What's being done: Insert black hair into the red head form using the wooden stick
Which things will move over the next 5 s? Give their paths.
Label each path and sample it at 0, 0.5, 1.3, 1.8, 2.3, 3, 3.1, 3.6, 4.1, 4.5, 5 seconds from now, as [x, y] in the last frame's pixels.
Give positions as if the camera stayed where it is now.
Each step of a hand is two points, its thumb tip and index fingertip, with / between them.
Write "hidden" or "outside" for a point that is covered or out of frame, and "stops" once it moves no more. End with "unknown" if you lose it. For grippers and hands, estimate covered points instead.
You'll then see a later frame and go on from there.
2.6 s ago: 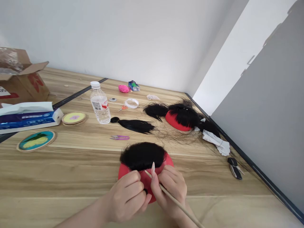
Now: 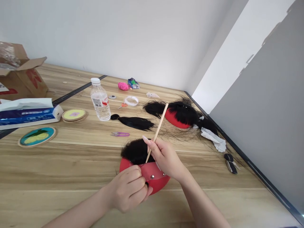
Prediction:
wooden stick: [157, 133] [175, 144] [181, 159] [181, 165] [182, 167] [182, 165] [182, 164] [179, 158] stops
small lock of black hair: [147, 184] [147, 189] [147, 197] [148, 200] [148, 200] [147, 195] stops
right hand: [146, 141]/[152, 154] [160, 146]/[155, 159] [167, 153]/[159, 166] [167, 157]/[159, 169] [167, 161]/[159, 173] [169, 159]/[160, 172] [169, 158]/[160, 172] [171, 153]/[162, 166] [172, 154]/[161, 167] stops

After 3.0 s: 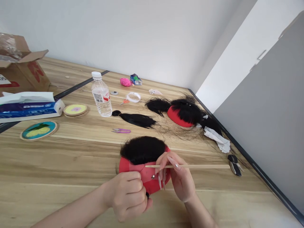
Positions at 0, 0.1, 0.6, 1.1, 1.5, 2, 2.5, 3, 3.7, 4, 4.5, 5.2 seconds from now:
wooden stick: [185, 167] [185, 165] [182, 159] [183, 158] [184, 158] [184, 159] [181, 151] [179, 149] [173, 133] [152, 127] [152, 126] [180, 136]
small lock of black hair: [147, 195] [147, 195] [147, 195] [148, 194] [148, 195] [148, 194] [148, 194] [147, 193] [148, 193] [148, 193] [148, 196] [121, 147]
left hand: [149, 193]/[139, 201] [149, 192]/[140, 201] [151, 193]/[141, 201] [150, 193]/[140, 201] [150, 193]/[139, 202] [150, 193]/[139, 202] [150, 192]/[139, 201] [149, 192]/[140, 200] [150, 192]/[139, 200] [149, 192]/[139, 200] [149, 194]/[137, 205] [122, 151]/[125, 155]
right hand: [171, 160]/[162, 173] [171, 158]/[162, 172] [174, 153]/[163, 166] [175, 154]/[163, 167] [175, 154]/[163, 168] [176, 154]/[162, 169] [174, 147]/[164, 160] [174, 144]/[165, 153] [160, 134]/[159, 142] [146, 125]/[148, 135] [146, 124]/[150, 131] [160, 121]/[153, 121]

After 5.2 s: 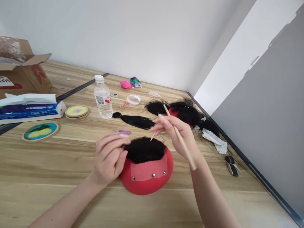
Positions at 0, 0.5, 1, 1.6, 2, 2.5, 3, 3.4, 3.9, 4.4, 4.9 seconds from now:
wooden stick: [179, 136] [143, 148] [146, 149] [166, 132] [178, 127] [164, 149] [155, 150] [170, 135] [163, 129] [153, 130] [153, 132]
small lock of black hair: [123, 147] [129, 147] [130, 146] [141, 137] [132, 138] [126, 150] [138, 186] [142, 172] [138, 163] stops
left hand: [125, 150]/[127, 154] [129, 147]/[131, 147] [129, 149]/[130, 149] [129, 145]/[133, 150] [125, 145]/[133, 150] [124, 151]/[127, 157] [138, 193]/[134, 192] [144, 173]/[144, 182] [137, 164]/[142, 167] stops
right hand: [160, 122]/[154, 122] [137, 144]/[127, 144] [139, 145]/[129, 147] [161, 128]/[153, 130] [170, 124]/[165, 122] [148, 163]/[144, 141] [140, 153]/[138, 145] [158, 128]/[151, 122] [154, 131]/[157, 142] [145, 137]/[148, 145] [146, 141]/[147, 148]

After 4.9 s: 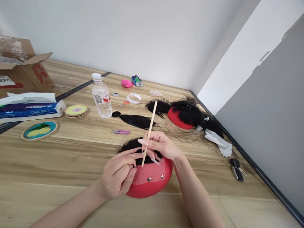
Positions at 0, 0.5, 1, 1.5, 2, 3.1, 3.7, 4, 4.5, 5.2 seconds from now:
wooden stick: [150, 134] [146, 131] [148, 132] [145, 131] [147, 130] [148, 131] [145, 130] stops
right hand: [142, 143]/[143, 151] [137, 142]/[142, 149] [139, 139]/[145, 151] [137, 142]/[139, 151] [140, 137]/[143, 152] [139, 135]/[144, 151] [136, 138]/[143, 151] [135, 138]/[142, 151] [135, 138]/[141, 151] [137, 136]/[142, 149]

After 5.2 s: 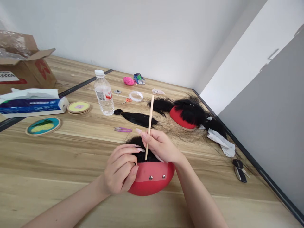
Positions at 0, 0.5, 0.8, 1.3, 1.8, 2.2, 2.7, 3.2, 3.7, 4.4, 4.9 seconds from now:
wooden stick: [150, 127] [158, 121] [168, 119] [197, 121] [153, 127] [150, 126] [147, 126] [146, 126] [146, 126] [147, 126] [153, 126]
small lock of black hair: [136, 164] [137, 175] [137, 168] [138, 167] [138, 167] [137, 167] [137, 169] stops
left hand: [133, 165]/[137, 172] [138, 178]/[137, 185] [136, 169]/[141, 176] [137, 169]/[138, 178] [137, 168]/[139, 176] [135, 168]/[137, 175] [134, 169]/[136, 176] stops
right hand: [140, 134]/[145, 147] [147, 123]/[149, 134] [151, 119]/[150, 127] [181, 111]/[179, 115] [140, 141]/[146, 151] [138, 141]/[145, 151] [136, 145]/[139, 153] [135, 146]/[138, 154] [135, 146]/[136, 154] [136, 146]/[139, 154] [143, 135]/[147, 155]

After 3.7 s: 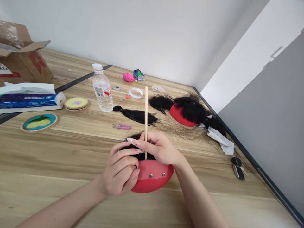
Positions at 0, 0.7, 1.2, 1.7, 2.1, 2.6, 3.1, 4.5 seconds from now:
wooden stick: [146, 124] [148, 123] [154, 123] [155, 125] stops
small lock of black hair: [136, 167] [137, 167] [136, 169] [139, 174] [143, 162] [143, 160] [143, 166] [149, 182]
left hand: [134, 167]/[135, 175] [136, 168]/[137, 174] [134, 169]/[136, 174] [141, 184]/[135, 179] [144, 166]/[139, 172] [144, 162]/[138, 172] [143, 167]/[139, 177] [149, 182]/[145, 191]
right hand: [134, 144]/[136, 152] [135, 144]/[139, 152] [143, 133]/[147, 153] [146, 127]/[147, 150] [143, 129]/[146, 148] [146, 126]/[147, 146] [146, 126]/[147, 146] [145, 128]/[147, 149]

